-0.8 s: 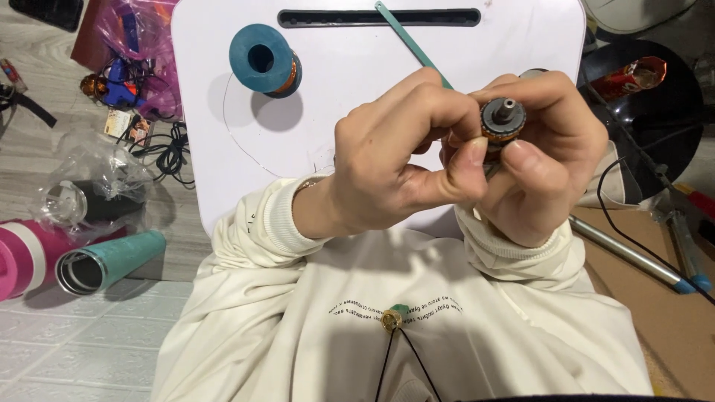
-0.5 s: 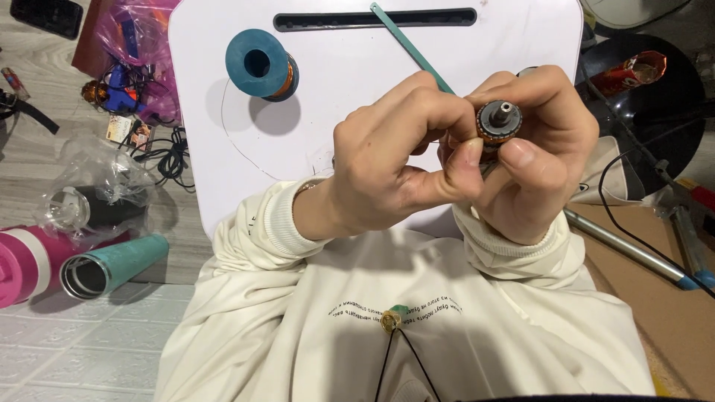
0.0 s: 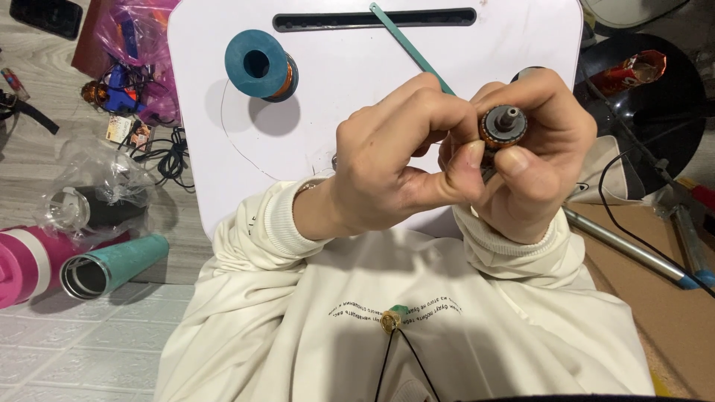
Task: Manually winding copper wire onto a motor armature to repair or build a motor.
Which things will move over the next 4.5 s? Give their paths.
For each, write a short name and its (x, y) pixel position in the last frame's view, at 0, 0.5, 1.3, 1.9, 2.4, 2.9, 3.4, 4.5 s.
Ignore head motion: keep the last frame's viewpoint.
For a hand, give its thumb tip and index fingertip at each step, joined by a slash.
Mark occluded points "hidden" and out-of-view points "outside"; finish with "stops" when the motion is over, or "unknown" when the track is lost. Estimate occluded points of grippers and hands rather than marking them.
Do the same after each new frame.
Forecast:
motor armature with copper windings: (503, 128) (507, 135) (503, 138) (509, 147) (513, 151) (528, 159) (517, 153) (518, 152)
thin copper wire: (480, 140) (484, 143) (471, 136) (478, 142) (484, 149) (484, 149) (471, 138) (463, 135)
left hand: (487, 146)/(472, 133) (489, 151)/(474, 138) (482, 144)/(459, 134) (489, 153)/(466, 141) (485, 159)/(472, 147) (483, 150)/(468, 141) (474, 148)/(457, 131) (460, 138)/(444, 129)
right hand: (504, 151)/(490, 116) (498, 160)/(489, 126) (499, 167)/(524, 108) (523, 162)/(527, 115) (513, 169)/(539, 117) (496, 178)/(514, 139) (499, 178)/(522, 126) (523, 163)/(543, 123)

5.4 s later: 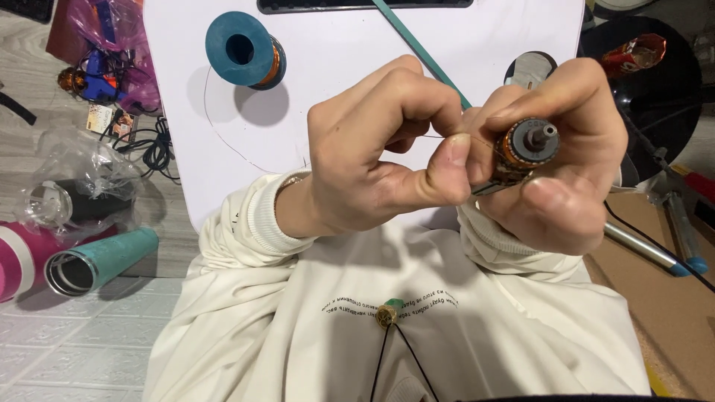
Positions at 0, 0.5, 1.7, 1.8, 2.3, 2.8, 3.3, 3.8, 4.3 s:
motor armature with copper windings: (527, 147) (533, 150) (518, 165) (518, 165) (514, 157) (509, 146) (515, 145) (517, 154) (514, 156)
thin copper wire: (467, 134) (472, 141) (449, 149) (448, 149) (443, 142) (437, 139) (451, 145) (478, 151) (478, 153)
left hand: (467, 141)/(450, 127) (473, 148)/(456, 139) (479, 158)/(461, 143) (480, 159)/(464, 144) (482, 157)/(458, 142) (470, 145)/(451, 132) (478, 152)/(463, 143) (482, 159)/(468, 150) (480, 162)/(467, 149)
right hand: (539, 180)/(522, 120) (542, 173)/(524, 127) (530, 186)/(537, 126) (522, 185)/(529, 121) (504, 187)/(514, 120) (511, 175)/(512, 116) (539, 171)/(502, 122) (535, 173)/(492, 162) (523, 184)/(478, 148)

